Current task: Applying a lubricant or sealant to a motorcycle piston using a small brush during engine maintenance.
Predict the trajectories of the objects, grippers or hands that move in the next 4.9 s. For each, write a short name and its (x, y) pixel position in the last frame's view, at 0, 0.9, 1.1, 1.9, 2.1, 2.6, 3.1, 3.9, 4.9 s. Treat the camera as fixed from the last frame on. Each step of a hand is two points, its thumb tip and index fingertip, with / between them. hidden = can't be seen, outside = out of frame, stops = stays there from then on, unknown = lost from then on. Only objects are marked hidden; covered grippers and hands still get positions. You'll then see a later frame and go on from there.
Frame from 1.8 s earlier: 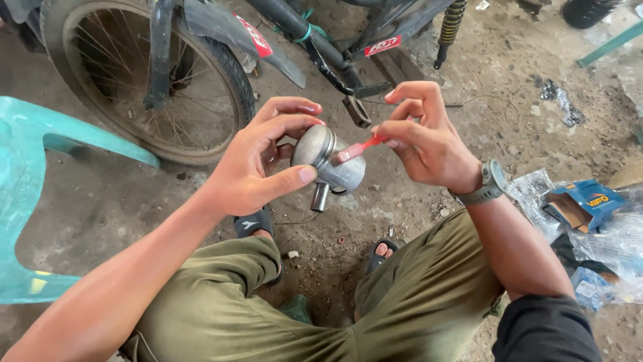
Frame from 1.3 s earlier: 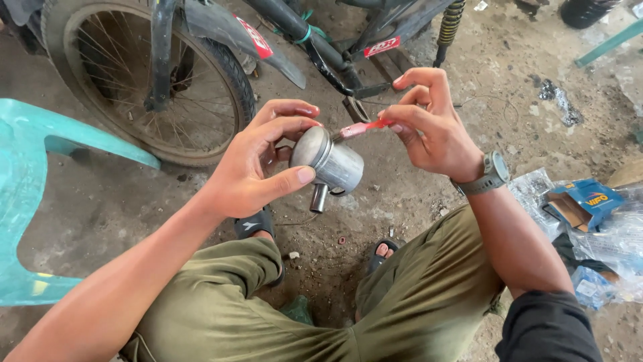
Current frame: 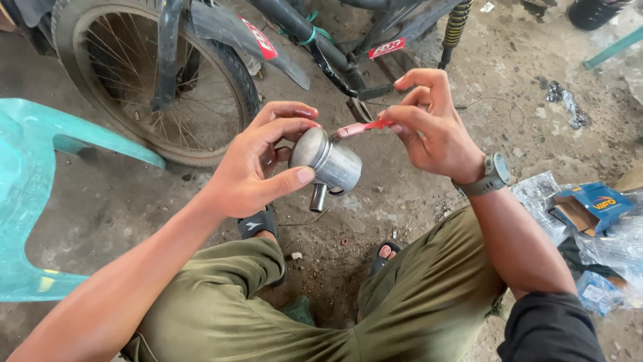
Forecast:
small red-handled brush: (374, 125) (364, 150) (371, 126) (370, 139) (371, 129) (365, 143) (374, 126) (373, 137) (374, 138)
right hand: (392, 121)/(384, 118) (382, 146)/(368, 139) (391, 121)/(383, 121) (385, 136)/(374, 133) (388, 127)/(378, 124) (383, 144)/(371, 136) (390, 127)/(382, 121) (387, 136)/(375, 131) (388, 136)/(377, 132)

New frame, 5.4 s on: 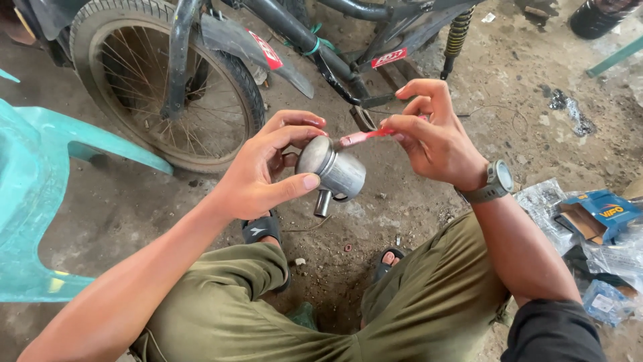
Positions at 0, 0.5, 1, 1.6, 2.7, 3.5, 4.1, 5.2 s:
silver metal piston: (332, 168) (330, 167) (324, 163) (322, 160) (316, 156) stops
small red-handled brush: (380, 132) (374, 146) (382, 129) (377, 138) (388, 126) (388, 124) (388, 126) (393, 122)
left hand: (315, 181)/(325, 140) (314, 178)/(322, 137) (311, 173)/(320, 133) (311, 172)/(314, 128) (305, 166)/(314, 125) (307, 164)/(314, 122) stops
right hand: (394, 130)/(384, 127) (390, 143)/(379, 138) (394, 128)/(383, 125) (388, 136)/(378, 129) (394, 125)/(385, 122) (396, 126)/(388, 121) (397, 127)/(389, 122) (403, 119)/(393, 120)

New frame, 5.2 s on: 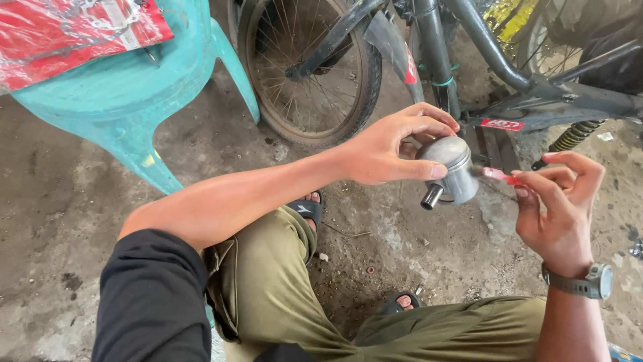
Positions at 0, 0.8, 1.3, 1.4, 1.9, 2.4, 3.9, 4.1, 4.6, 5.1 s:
small red-handled brush: (512, 180) (503, 186) (504, 185) (512, 180) (498, 189) (515, 177) (508, 190) (515, 177) (503, 191) (516, 181)
left hand: (442, 172)/(456, 143) (440, 168)/(455, 140) (442, 172)/(455, 141) (440, 170)/(454, 141) (442, 170)/(455, 141) (440, 169)/(455, 140) (442, 164)/(456, 136) (439, 162)/(456, 136) (438, 156)/(454, 134) (436, 149)/(448, 135)
right hand: (525, 182)/(514, 178) (513, 193)/(507, 182) (515, 191)/(507, 181) (524, 185)/(515, 177) (512, 194)/(503, 184) (526, 184)/(518, 175) (511, 193)/(508, 183) (523, 182)/(516, 176) (511, 195)/(503, 185) (523, 186)/(516, 175)

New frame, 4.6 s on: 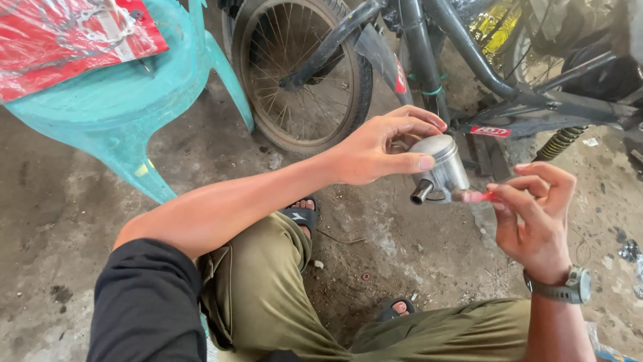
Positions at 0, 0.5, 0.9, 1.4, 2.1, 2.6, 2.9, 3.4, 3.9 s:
small red-handled brush: (492, 196) (504, 186) (488, 194) (500, 185) (499, 187) (483, 195) stops
left hand: (428, 161)/(443, 141) (426, 155)/(438, 141) (425, 150)/(433, 141) (425, 151)/(435, 140) (420, 151)/(434, 136) (422, 151)/(434, 137) (426, 155)/(429, 144) (430, 156)/(425, 148) (433, 145)/(424, 141)
right hand: (500, 200)/(492, 190) (511, 191)/(504, 180) (497, 200)/(490, 187) (512, 189)/(503, 181) (509, 189)/(500, 181) (494, 199)/(487, 186) (498, 196)/(490, 185) (503, 191)/(495, 184) (504, 192)/(495, 185)

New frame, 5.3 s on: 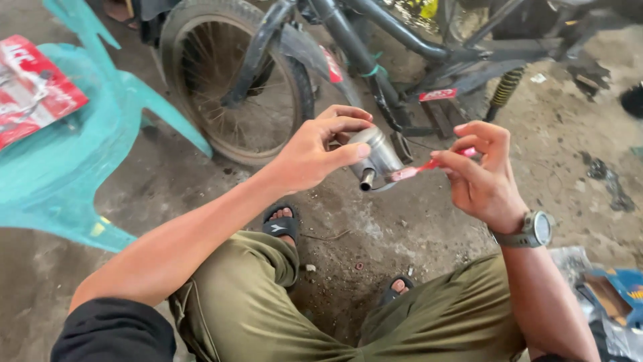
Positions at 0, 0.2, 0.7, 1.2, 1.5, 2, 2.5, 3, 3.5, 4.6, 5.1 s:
silver metal piston: (373, 159) (390, 165) (403, 170) (403, 171) (393, 172) (371, 172) (367, 176) (365, 179) (369, 181) stops
small red-handled brush: (431, 164) (457, 162) (462, 169) (448, 176) (440, 171) (427, 158) (420, 159) (413, 165) (423, 156) (420, 167) (427, 158)
left hand: (364, 148)/(374, 131) (379, 154)/(386, 133) (390, 159)/(406, 113) (393, 165)/(406, 100) (381, 163)/(394, 99) (359, 169)/(371, 106) (357, 178)/(369, 111) (356, 180)/(369, 115) (358, 183)/(371, 117) (364, 186)/(378, 120) (364, 183)/(375, 120)
right hand: (451, 161)/(435, 157) (471, 164)/(460, 153) (479, 170)/(470, 163) (467, 177)/(453, 168) (456, 171)/(445, 163) (442, 159)/(433, 151) (433, 160)/(423, 152) (431, 165)/(418, 158) (440, 157)/(430, 149) (433, 168)/(423, 158) (437, 158)/(428, 150)

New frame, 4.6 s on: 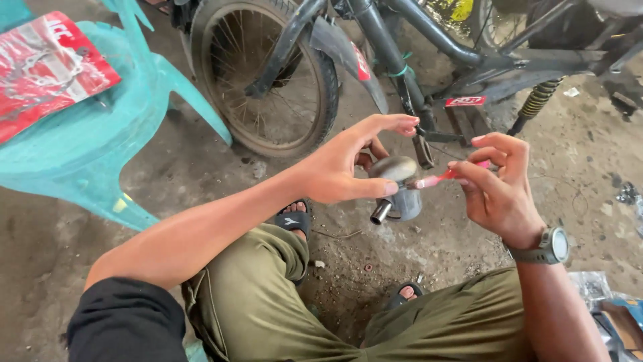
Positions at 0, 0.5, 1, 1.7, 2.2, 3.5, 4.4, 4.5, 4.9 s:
small red-handled brush: (449, 174) (457, 165) (465, 164) (469, 165) (459, 173) (455, 175) (464, 169) (455, 175) (465, 168)
left hand: (392, 188)/(414, 122) (393, 185)/(410, 121) (398, 187)/(417, 118) (401, 182)/(422, 115) stops
right hand: (462, 176)/(453, 165) (467, 167)/(459, 158) (471, 170)/(464, 157) (476, 166)/(471, 159) (468, 174)/(461, 165) (462, 175)/(454, 167) (470, 173)/(462, 162) (464, 176)/(455, 167) (471, 168)/(465, 157)

